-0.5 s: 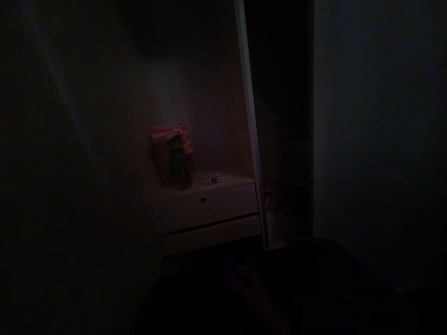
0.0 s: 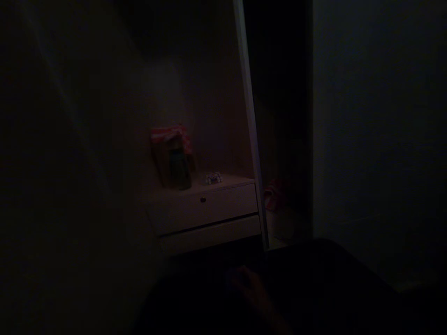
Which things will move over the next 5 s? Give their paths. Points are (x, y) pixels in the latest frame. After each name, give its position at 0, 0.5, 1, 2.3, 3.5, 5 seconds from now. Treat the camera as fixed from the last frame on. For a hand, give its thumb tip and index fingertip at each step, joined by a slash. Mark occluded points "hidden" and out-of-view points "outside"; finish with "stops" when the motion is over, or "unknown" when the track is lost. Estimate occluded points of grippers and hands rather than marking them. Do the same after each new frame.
right hand: (234, 280)/(234, 274) (237, 274)/(238, 268) (238, 268)/(239, 266) (235, 273)/(238, 276) outside/(231, 329) (243, 282)/(237, 282)

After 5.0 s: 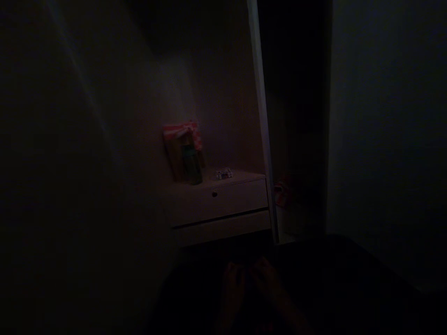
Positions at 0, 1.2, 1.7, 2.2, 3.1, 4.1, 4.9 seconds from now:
right hand: (254, 273)/(248, 273) (252, 279)/(246, 278) (257, 320)/(250, 311) (256, 273)/(252, 273) (254, 275)/(250, 276) (251, 281)/(248, 282) (256, 298)/(250, 297)

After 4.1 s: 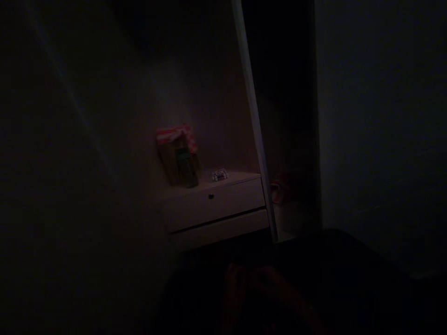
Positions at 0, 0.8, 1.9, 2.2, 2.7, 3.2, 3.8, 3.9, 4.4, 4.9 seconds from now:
left hand: (243, 272)/(246, 273) (243, 271)/(245, 272) (240, 269)/(244, 268) (239, 269)/(243, 267) (240, 269)/(243, 267) (240, 269)/(243, 267) (239, 267)/(242, 267) (237, 266)/(240, 267) (230, 261)/(232, 261) (223, 258)/(228, 261)
right hand: (251, 281)/(249, 283) (257, 298)/(252, 297) (252, 282)/(248, 285) (252, 283)/(248, 286) (258, 283)/(258, 286) (268, 313)/(266, 313) (251, 303)/(244, 290) (250, 302)/(242, 288) (245, 292)/(238, 287) (236, 297)/(232, 287)

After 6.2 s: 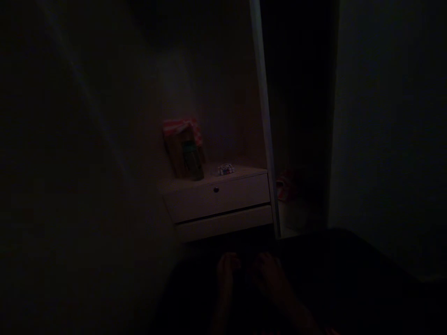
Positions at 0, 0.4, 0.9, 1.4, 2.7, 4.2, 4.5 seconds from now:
right hand: (256, 274)/(251, 272) (253, 277)/(251, 275) (251, 271)/(252, 278) (251, 287)/(251, 286) (259, 287)/(254, 288) unknown

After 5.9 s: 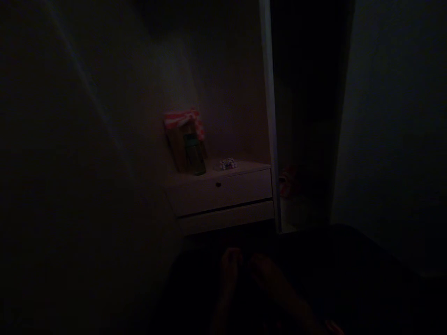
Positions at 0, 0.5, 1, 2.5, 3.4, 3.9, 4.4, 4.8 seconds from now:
right hand: (254, 272)/(246, 269) (255, 276)/(249, 275) (252, 280)/(247, 274) (255, 282)/(249, 282) (256, 272)/(250, 263) (256, 271)/(251, 255) (255, 272)/(251, 258) (257, 257)/(258, 258)

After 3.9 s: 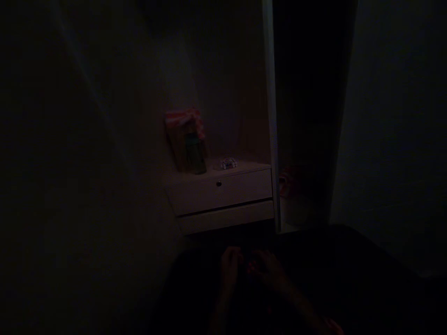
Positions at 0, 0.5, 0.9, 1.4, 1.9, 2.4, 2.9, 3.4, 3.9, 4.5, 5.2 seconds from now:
right hand: (256, 270)/(251, 254) (255, 271)/(251, 257) (257, 256)/(258, 257) (268, 301)/(262, 299) (254, 277)/(249, 279) (254, 273)/(245, 253) (255, 273)/(245, 256) (255, 272)/(246, 257) (253, 266)/(248, 256) (257, 255)/(252, 250) (262, 326)/(254, 323)

